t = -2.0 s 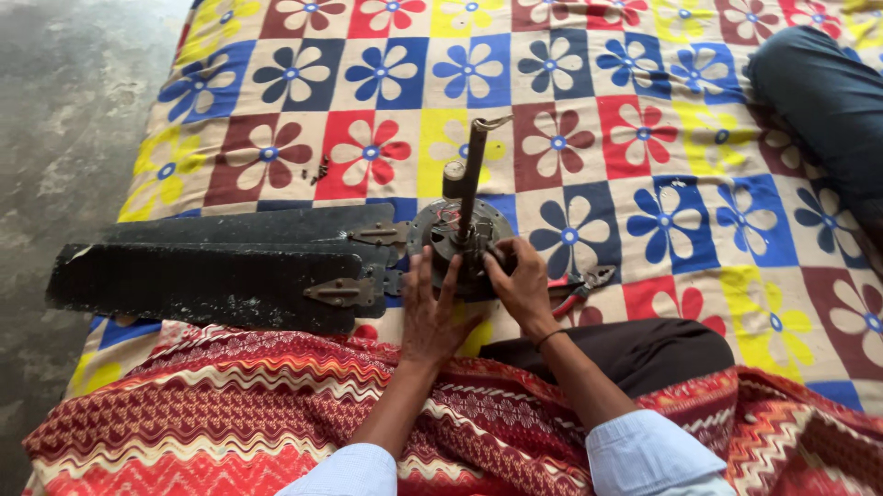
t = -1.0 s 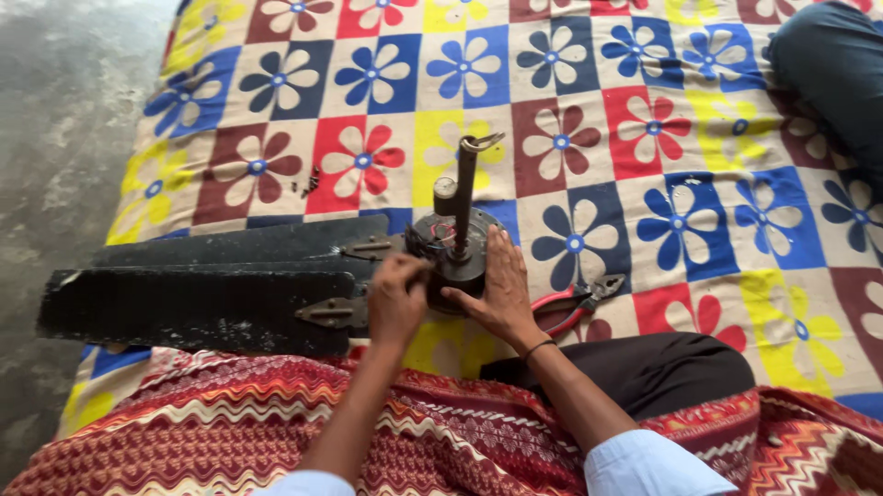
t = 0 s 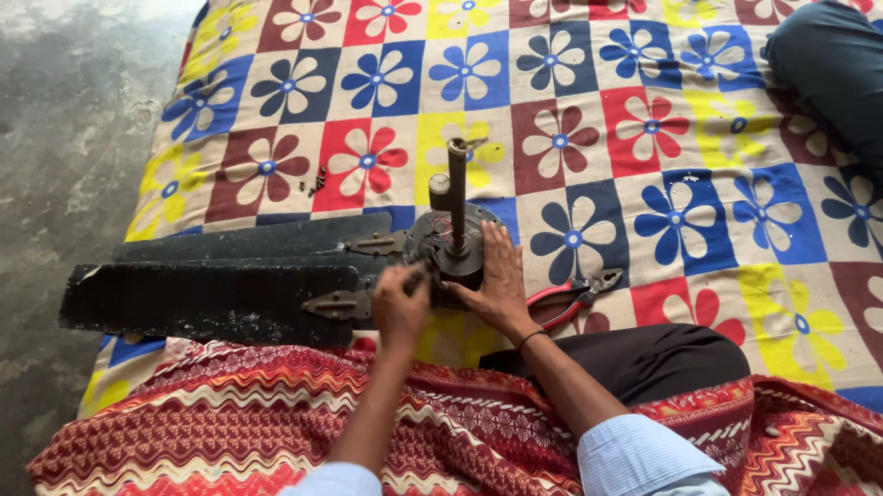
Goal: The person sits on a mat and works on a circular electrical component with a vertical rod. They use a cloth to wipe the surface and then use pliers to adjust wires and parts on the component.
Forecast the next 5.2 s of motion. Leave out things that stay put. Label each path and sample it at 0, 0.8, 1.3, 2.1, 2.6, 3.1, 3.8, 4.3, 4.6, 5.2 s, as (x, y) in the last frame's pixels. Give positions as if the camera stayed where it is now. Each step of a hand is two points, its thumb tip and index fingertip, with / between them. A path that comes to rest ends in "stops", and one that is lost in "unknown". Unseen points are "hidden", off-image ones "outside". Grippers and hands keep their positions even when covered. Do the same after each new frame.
ceiling fan motor with vertical rod: (458, 245) (449, 244) (450, 243) (456, 238) (455, 221) (450, 241) (462, 244) (463, 234) (463, 227) (467, 239)
small dark cloth: (421, 273) (471, 224) hidden hidden (488, 216) (492, 252) (488, 236) (485, 241) (487, 251) (457, 285)
left hand: (427, 275)/(419, 264) (472, 277)/(420, 231) (472, 275)/(422, 228) (474, 274)/(427, 220) (487, 256)/(424, 210) (469, 281)/(418, 210) (468, 285)/(424, 238) (478, 272)/(438, 221) (478, 266)/(438, 218) (441, 288)/(437, 264)
right hand: (448, 286)/(487, 223) (478, 246)/(473, 218) (468, 219)/(463, 203) (466, 211)/(458, 201) (497, 219)/(492, 193) (490, 266)/(491, 245) (491, 263)/(493, 225) (485, 252)/(485, 220) (492, 259)/(486, 240) (470, 299)/(466, 286)

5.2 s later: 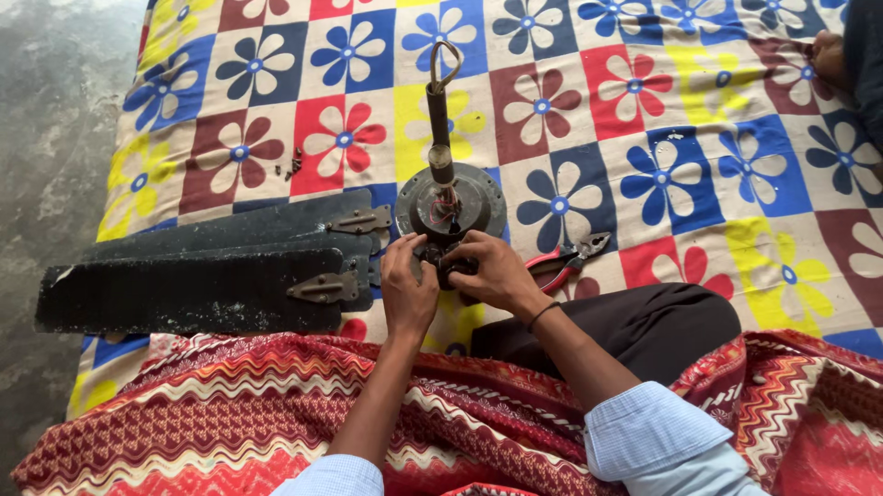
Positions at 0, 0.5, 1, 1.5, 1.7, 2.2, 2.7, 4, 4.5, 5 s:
ceiling fan motor with vertical rod: (450, 211) (455, 207) (453, 207) (451, 215) (450, 217) (450, 213) (460, 244) (448, 222) stops
small dark cloth: (441, 259) (523, 179) (491, 187) (510, 190) (478, 200) (480, 199) (495, 231) (477, 217) (471, 201) (478, 224)
left hand: (425, 264)/(419, 239) (434, 228)/(398, 203) (423, 222)/(405, 212) (459, 251)/(392, 235) (476, 242)/(420, 199) (477, 240)/(430, 184) (488, 275)/(443, 215) (468, 257)/(429, 190) stops
right hand: (455, 273)/(451, 260) (524, 189)/(532, 173) (491, 199)/(500, 180) (508, 209)/(521, 186) (486, 218)/(484, 187) (476, 211)/(477, 177) (491, 243)/(491, 214) (474, 231)/(468, 212) (465, 197)/(463, 186) (478, 236)/(477, 223)

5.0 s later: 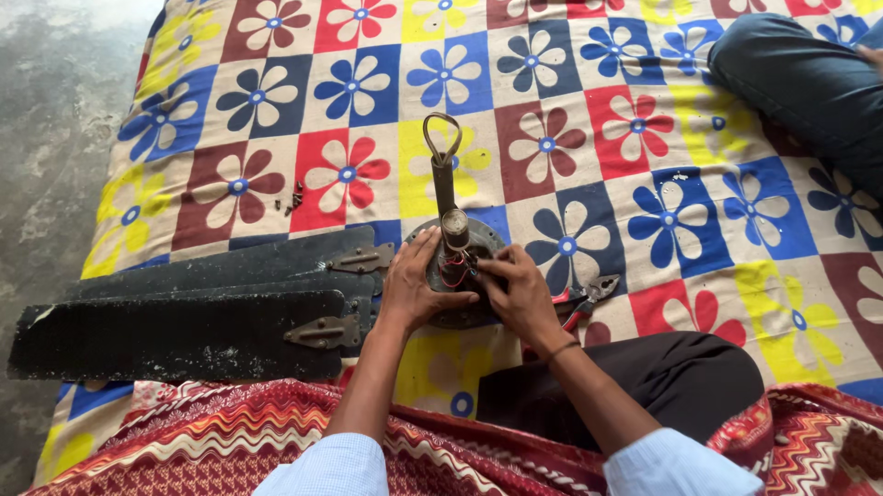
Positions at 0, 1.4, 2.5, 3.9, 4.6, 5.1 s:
small dark cloth: (481, 265) (485, 220) (519, 259) (409, 247) (402, 245) (422, 242)
left hand: (474, 300)/(435, 228) (475, 297)/(437, 227) (475, 271)/(421, 229) (398, 260)/(400, 241) (401, 277)/(400, 261) (431, 244)/(412, 245)
right hand: (481, 277)/(480, 263) (495, 224)/(493, 211) (518, 244)/(515, 258) (448, 311)/(479, 230) (445, 300)/(480, 230) (452, 298)/(485, 232)

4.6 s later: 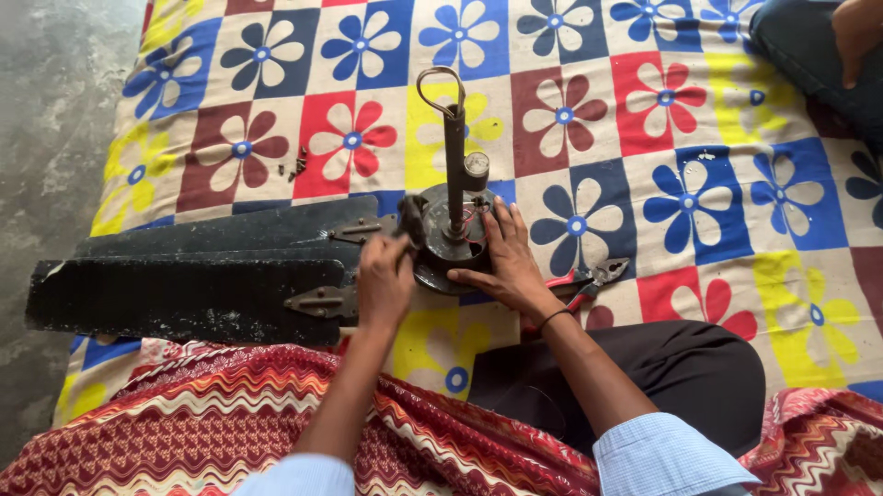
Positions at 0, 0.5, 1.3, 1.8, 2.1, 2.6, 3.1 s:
small dark cloth: (411, 220) (431, 218) (419, 246) (447, 198) (433, 207) (410, 223) (478, 290)
left hand: (409, 253)/(408, 236) (439, 220)/(421, 220) (422, 265)/(423, 250) (438, 198)/(458, 189) (452, 195)/(472, 188) (403, 241)/(412, 226) (474, 293)/(465, 267)
right hand: (452, 277)/(490, 209) (459, 276)/(495, 211) (460, 278)/(496, 211) (455, 278)/(494, 212) (455, 278)/(494, 211) (449, 273)/(496, 203) (501, 324)/(491, 264)

